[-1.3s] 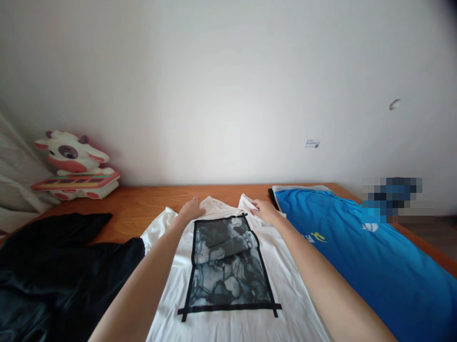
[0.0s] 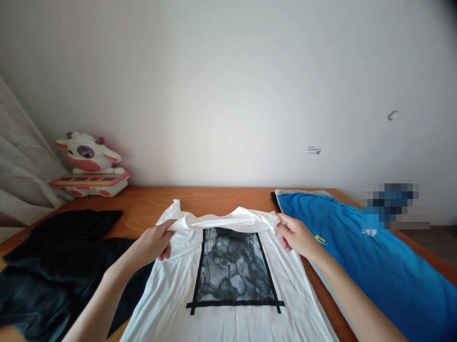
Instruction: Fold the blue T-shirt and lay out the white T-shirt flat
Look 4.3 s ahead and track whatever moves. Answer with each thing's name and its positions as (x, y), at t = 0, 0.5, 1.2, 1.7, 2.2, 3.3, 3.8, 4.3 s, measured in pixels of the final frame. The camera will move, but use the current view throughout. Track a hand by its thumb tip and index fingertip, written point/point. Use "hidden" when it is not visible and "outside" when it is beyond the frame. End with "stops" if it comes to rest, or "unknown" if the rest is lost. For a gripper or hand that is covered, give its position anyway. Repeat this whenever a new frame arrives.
left hand: (175, 231)/(180, 225) (179, 245)/(182, 238) (163, 250)/(169, 243) (188, 224)/(189, 229) (172, 216)/(168, 216) (144, 219)/(142, 218) (179, 231)/(167, 230) (223, 249)/(226, 235)
right hand: (272, 223)/(267, 224) (268, 248)/(271, 235) (285, 231)/(276, 225) (275, 231)/(272, 233) (249, 225)/(248, 216) (253, 255)/(253, 245) (231, 244)/(231, 235) (221, 221)/(221, 225)

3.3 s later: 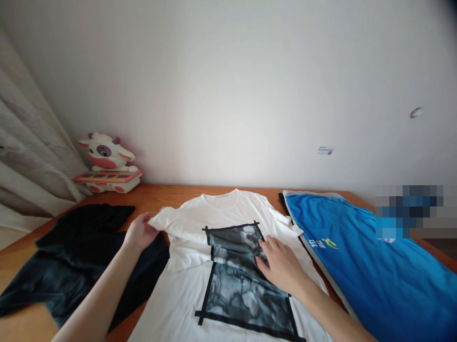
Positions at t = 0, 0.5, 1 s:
left hand: (154, 215)/(152, 214) (186, 228)/(175, 226) (229, 248)/(232, 233)
right hand: (258, 256)/(259, 245) (237, 244)/(237, 234) (228, 220)/(227, 224)

